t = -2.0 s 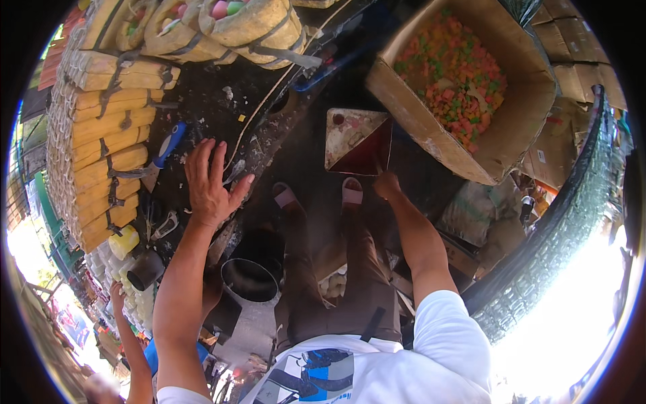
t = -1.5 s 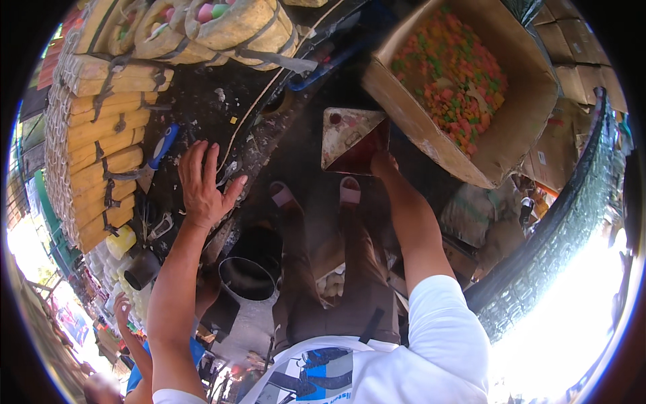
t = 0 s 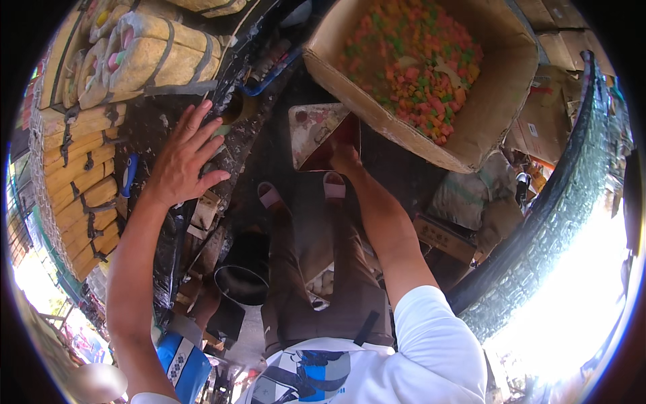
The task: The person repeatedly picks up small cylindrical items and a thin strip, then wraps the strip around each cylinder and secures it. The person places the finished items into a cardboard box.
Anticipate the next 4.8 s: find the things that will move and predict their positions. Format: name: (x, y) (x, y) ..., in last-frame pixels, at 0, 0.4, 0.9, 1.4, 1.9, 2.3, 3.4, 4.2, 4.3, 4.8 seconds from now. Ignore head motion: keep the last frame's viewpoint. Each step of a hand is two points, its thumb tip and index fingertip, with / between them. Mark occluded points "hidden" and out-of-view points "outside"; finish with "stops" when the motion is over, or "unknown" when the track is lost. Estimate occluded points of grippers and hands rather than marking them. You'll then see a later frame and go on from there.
wooden stirring stick: (334, 144) (337, 147) (348, 141) (350, 141) (336, 147) (342, 155) (342, 141) (348, 138) (346, 150) (337, 141)
left hand: (226, 172)/(218, 140) (230, 162)/(222, 135) (229, 161)/(222, 137) (231, 159)/(224, 136) (230, 162)/(222, 139) (231, 161)/(224, 138) stops
right hand: (334, 158)/(335, 154) (335, 162)/(336, 151) (341, 160)/(344, 151) (346, 154)/(348, 146) (337, 163)/(338, 154) (341, 172)/(341, 159) (342, 154)/(343, 150) (349, 155)/(349, 151) (346, 168)/(345, 163) (341, 151)/(339, 146)

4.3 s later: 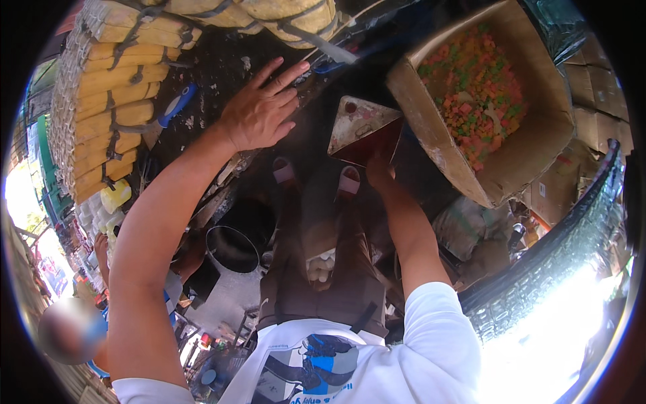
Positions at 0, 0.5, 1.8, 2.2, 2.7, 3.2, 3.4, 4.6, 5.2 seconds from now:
wooden stirring stick: (378, 151) (371, 140) (366, 147) (381, 153) (373, 142) (371, 154) (372, 144) (364, 159) (373, 157)
right hand: (373, 168)/(372, 162) (372, 151)/(371, 145) (370, 157)/(370, 153) (380, 174)/(378, 158) (373, 150)/(373, 139) (382, 169)/(377, 159) (373, 155)/(373, 147) (372, 167)/(367, 155) (376, 176)/(375, 167)

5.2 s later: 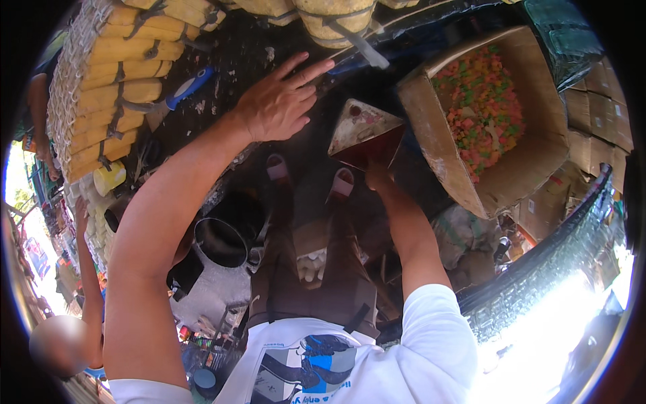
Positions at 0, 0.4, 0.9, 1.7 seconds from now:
wooden stirring stick: (369, 162) (385, 146) (370, 151) (360, 152)
right hand: (372, 180)/(370, 171) (379, 161)/(382, 156) (371, 160)/(371, 157) (358, 162)/(358, 151)

